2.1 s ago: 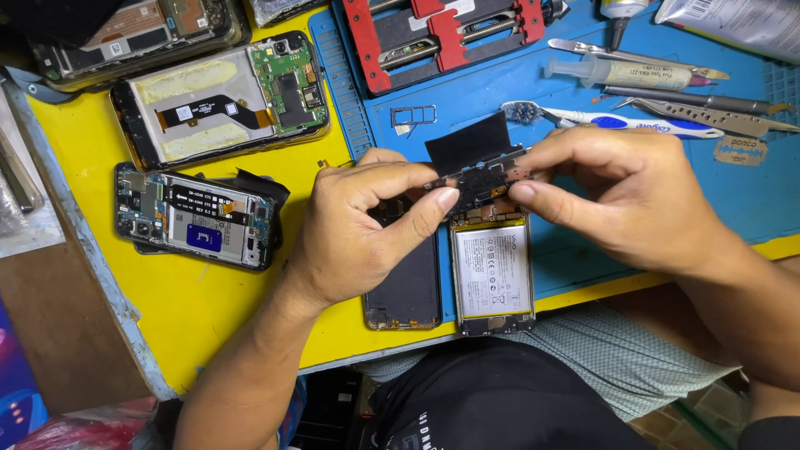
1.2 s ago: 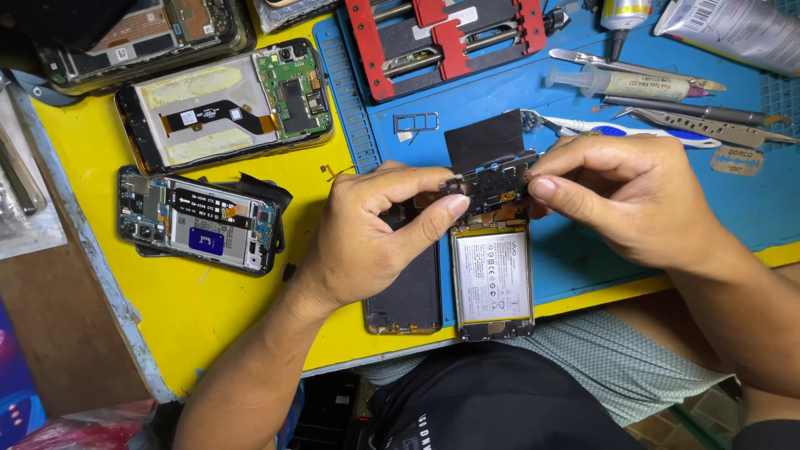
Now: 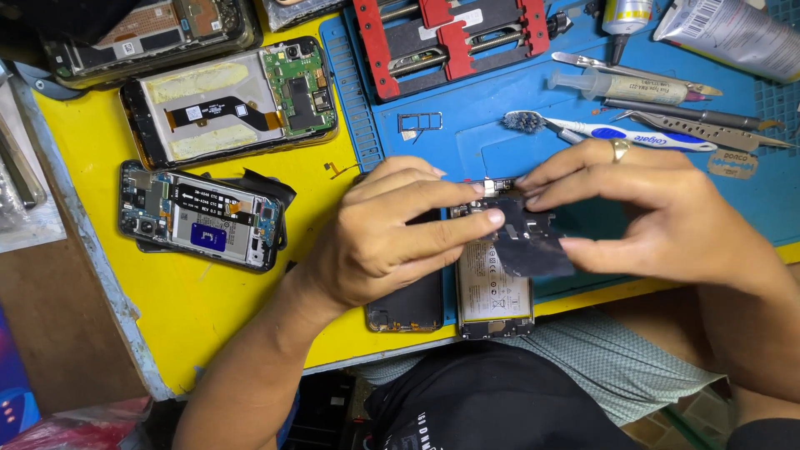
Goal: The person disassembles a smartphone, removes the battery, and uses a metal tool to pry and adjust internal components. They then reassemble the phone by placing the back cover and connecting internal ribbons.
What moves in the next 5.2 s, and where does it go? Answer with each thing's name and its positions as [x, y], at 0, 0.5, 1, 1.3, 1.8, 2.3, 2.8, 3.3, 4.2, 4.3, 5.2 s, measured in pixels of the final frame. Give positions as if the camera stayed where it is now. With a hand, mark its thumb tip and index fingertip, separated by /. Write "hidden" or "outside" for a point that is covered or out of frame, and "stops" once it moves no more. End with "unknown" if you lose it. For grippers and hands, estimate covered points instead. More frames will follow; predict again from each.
black motherboard cover with film flap: [522, 229] [498, 211] [485, 209] [483, 206] [496, 208] [497, 209] [502, 209] [499, 213] [517, 173] [504, 147] [469, 144]
left hand: [480, 234]/[494, 216] [448, 214]/[450, 213] [430, 237]/[448, 217] [437, 239]/[451, 211] [460, 196]/[465, 202] [458, 199]/[477, 196] [491, 249]/[485, 191] [492, 262]/[486, 196] [473, 168]/[482, 166] [466, 161]/[465, 156] [449, 165]/[437, 157]
right hand: [551, 243]/[534, 205] [534, 234]/[512, 212] [523, 230]/[494, 206] [524, 229]/[493, 203] [547, 209]/[518, 185] [552, 203]/[528, 182] [551, 202]/[540, 181] [538, 227]/[524, 210] [534, 166]/[535, 147] [544, 148]/[547, 132] [545, 194]/[532, 172]

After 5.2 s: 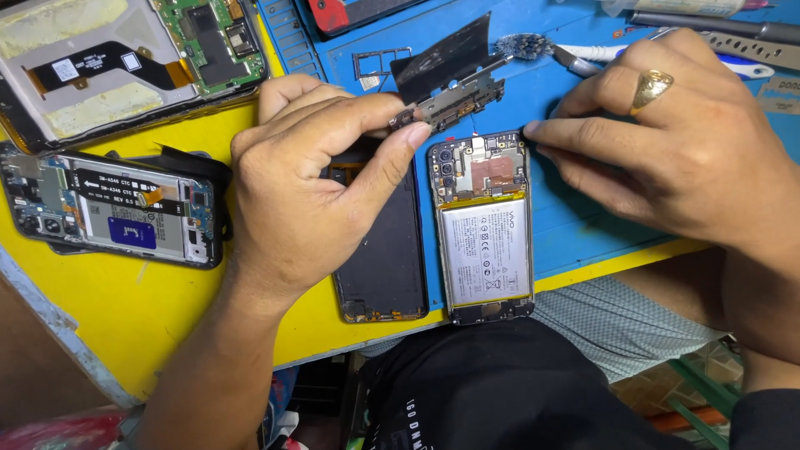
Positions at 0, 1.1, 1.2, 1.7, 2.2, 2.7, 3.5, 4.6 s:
black motherboard cover with film flap: [450, 95] [464, 110] [466, 111] [495, 242] [484, 240] stops
left hand: [423, 127]/[406, 117] [413, 129]/[395, 131] [415, 130]/[396, 131] [464, 218]/[469, 228] [508, 141]/[484, 164] [518, 125]/[517, 158] [514, 144]/[500, 145] [507, 139]/[497, 137]
right hand: [550, 154]/[534, 126] [516, 143]/[522, 131] [518, 139]/[520, 125] [560, 137]/[557, 116] [548, 160]/[555, 148] [553, 157]/[572, 156] [548, 156]/[560, 149] [547, 159]/[553, 147]

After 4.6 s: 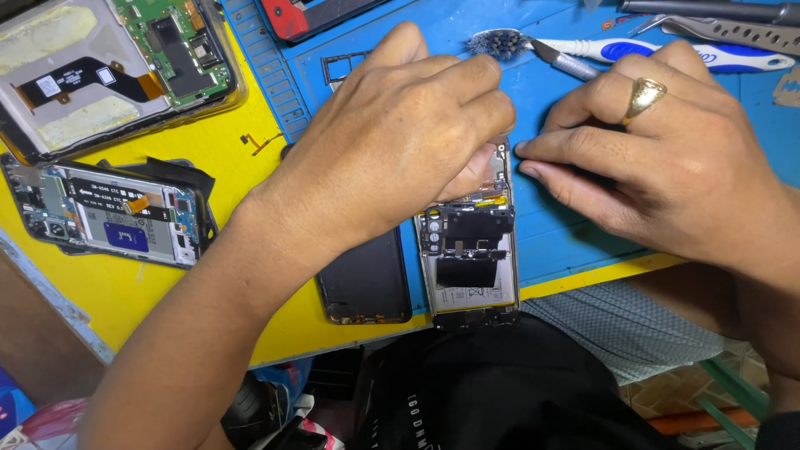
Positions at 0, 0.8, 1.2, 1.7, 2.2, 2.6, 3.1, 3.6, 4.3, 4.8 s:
left hand: [483, 141]/[467, 140] [487, 140]/[492, 141] [481, 135]/[480, 155] [484, 135]/[488, 150] [479, 128]/[465, 158] [470, 134]/[460, 163] [492, 134]/[479, 147] [492, 129]/[468, 159] [485, 119]/[459, 159] [478, 136]/[465, 159]

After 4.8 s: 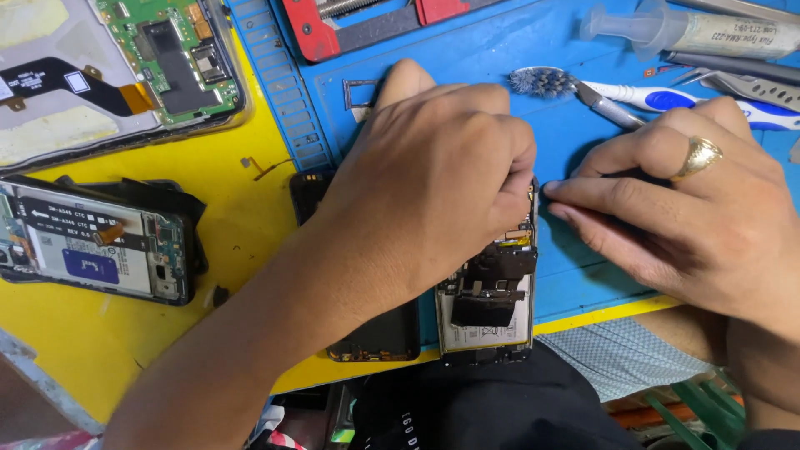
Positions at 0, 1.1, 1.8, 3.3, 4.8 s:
black motherboard cover with film flap: [491, 283] [491, 283] [491, 283] [500, 315] [495, 222]
left hand: [511, 178]/[497, 202] [354, 243]/[343, 250] [340, 265]/[333, 268] [476, 301]/[485, 283] [434, 230]/[436, 238]
right hand: [564, 211]/[556, 183] [525, 179]/[531, 177] [526, 191]/[526, 175] [571, 349]/[528, 302] [566, 247]/[530, 196]

